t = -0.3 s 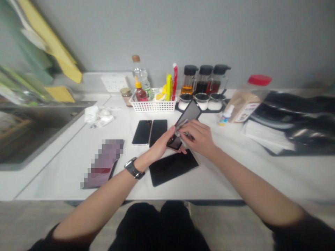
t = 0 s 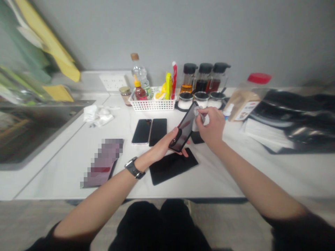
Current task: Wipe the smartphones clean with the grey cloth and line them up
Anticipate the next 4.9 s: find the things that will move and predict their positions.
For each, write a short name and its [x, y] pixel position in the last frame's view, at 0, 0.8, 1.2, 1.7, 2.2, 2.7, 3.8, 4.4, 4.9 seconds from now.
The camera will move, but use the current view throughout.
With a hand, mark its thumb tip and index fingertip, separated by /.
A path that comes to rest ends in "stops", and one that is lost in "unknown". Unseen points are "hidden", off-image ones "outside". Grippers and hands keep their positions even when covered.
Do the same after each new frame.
translucent dark phone case: [184, 128] [186, 127] [187, 127] [189, 125] [165, 124] [170, 131] [173, 147] [174, 139] [170, 139]
small grey cloth: [199, 114] [169, 138] [204, 114] [205, 112] [179, 128] [163, 140] [177, 125] [162, 152] [177, 130]
right hand: [198, 116]/[195, 116] [171, 139]/[171, 140] [207, 110]/[203, 110] [200, 107]/[199, 111] [180, 125]/[181, 124] [171, 146]/[158, 145] [182, 128]/[173, 126] [168, 150]/[162, 151] [180, 133]/[173, 137]

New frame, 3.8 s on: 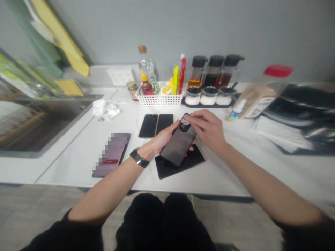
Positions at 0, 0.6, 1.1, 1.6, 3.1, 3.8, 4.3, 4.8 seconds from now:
translucent dark phone case: [179, 142] [180, 135] [176, 135] [177, 136] [182, 138] [216, 179] [217, 188] [228, 194]
small grey cloth: [185, 120] [168, 147] [184, 126] [189, 119] [178, 147] [224, 172] [229, 161] [247, 190]
left hand: [180, 121]/[195, 131] [176, 119]/[188, 123] [173, 117]/[188, 120] [175, 117]/[189, 121] [178, 117]/[191, 128] [199, 148]/[227, 163] [207, 157]/[230, 169] [228, 167]/[239, 165]
right hand: [189, 123]/[181, 121] [174, 145]/[168, 146] [188, 129]/[180, 132] [194, 122]/[185, 125] [183, 151]/[172, 151] [229, 175]/[216, 176] [238, 162]/[226, 166] [247, 184]/[239, 190]

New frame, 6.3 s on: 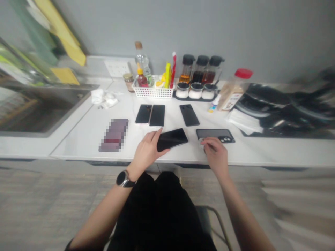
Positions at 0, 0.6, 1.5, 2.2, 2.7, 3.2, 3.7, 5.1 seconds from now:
black smartphone: [172, 139] [180, 121] [175, 119] [171, 116] [174, 119] [176, 119] [172, 113] [172, 115]
small grey cloth: [202, 142] [189, 104] [174, 107] [169, 114] [178, 102] [182, 100] [175, 106] [174, 106]
left hand: [167, 147]/[162, 128] [187, 134]/[176, 117] [171, 113]/[184, 116] [165, 110]/[177, 114] [170, 111]/[183, 118] [172, 111]/[185, 118] [166, 106]/[179, 112] [168, 108]/[177, 111]
right hand: [206, 145]/[201, 145] [190, 102]/[191, 102] [178, 107]/[171, 108] [170, 117]/[167, 118] [177, 106]/[174, 106] [180, 103]/[178, 103] [174, 110]/[171, 111] [176, 109]/[173, 109]

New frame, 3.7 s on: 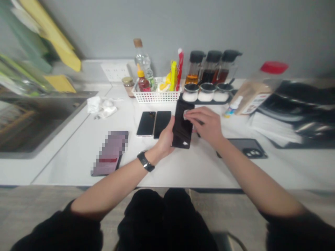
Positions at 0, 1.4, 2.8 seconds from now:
black smartphone: [183, 124] [183, 127] [179, 130]
small grey cloth: [186, 114] [184, 114] [177, 123]
left hand: [173, 115]/[190, 121] [176, 117]/[188, 121] [182, 125]/[183, 130]
right hand: [186, 120]/[181, 121] [187, 118]/[183, 118] [183, 124]/[176, 126]

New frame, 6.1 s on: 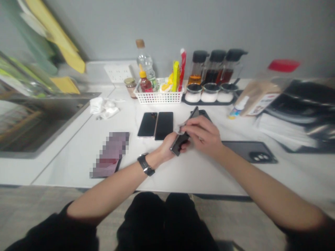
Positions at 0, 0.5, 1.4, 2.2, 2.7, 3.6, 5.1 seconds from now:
black smartphone: [184, 132] [187, 128] [188, 124] [183, 127] stops
small grey cloth: [181, 130] [171, 146] [207, 119] [188, 129] [181, 139] [197, 119] [187, 136]
left hand: [188, 129]/[188, 134] [188, 131]/[187, 132] [190, 140]/[196, 114] [183, 130]/[192, 116] [188, 130]/[190, 115] [178, 130]/[190, 118] [183, 131]/[191, 118]
right hand: [189, 130]/[180, 130] [182, 143]/[173, 146] [215, 117]/[208, 117] [196, 131]/[189, 133] [189, 138]/[182, 142] [201, 122]/[195, 122] [192, 135]/[185, 136]

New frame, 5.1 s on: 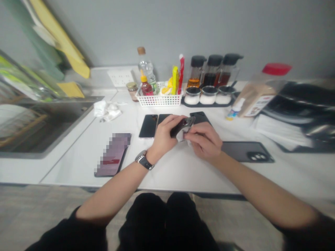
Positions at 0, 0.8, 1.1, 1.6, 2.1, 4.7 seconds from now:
black smartphone: [182, 126] [180, 129] [183, 132] [184, 138] [190, 134] hidden
small grey cloth: [184, 136] [189, 127] [199, 119] [191, 115] [203, 114] [174, 139]
left hand: [181, 131]/[189, 120] [181, 130]/[189, 120] [185, 131]/[193, 122] [189, 135]/[198, 126] [187, 140]/[192, 125] unknown
right hand: [190, 135]/[182, 135] [194, 130]/[186, 130] [201, 116]/[196, 115] [190, 118]/[189, 120] [205, 110]/[202, 117] [175, 149]/[167, 149]

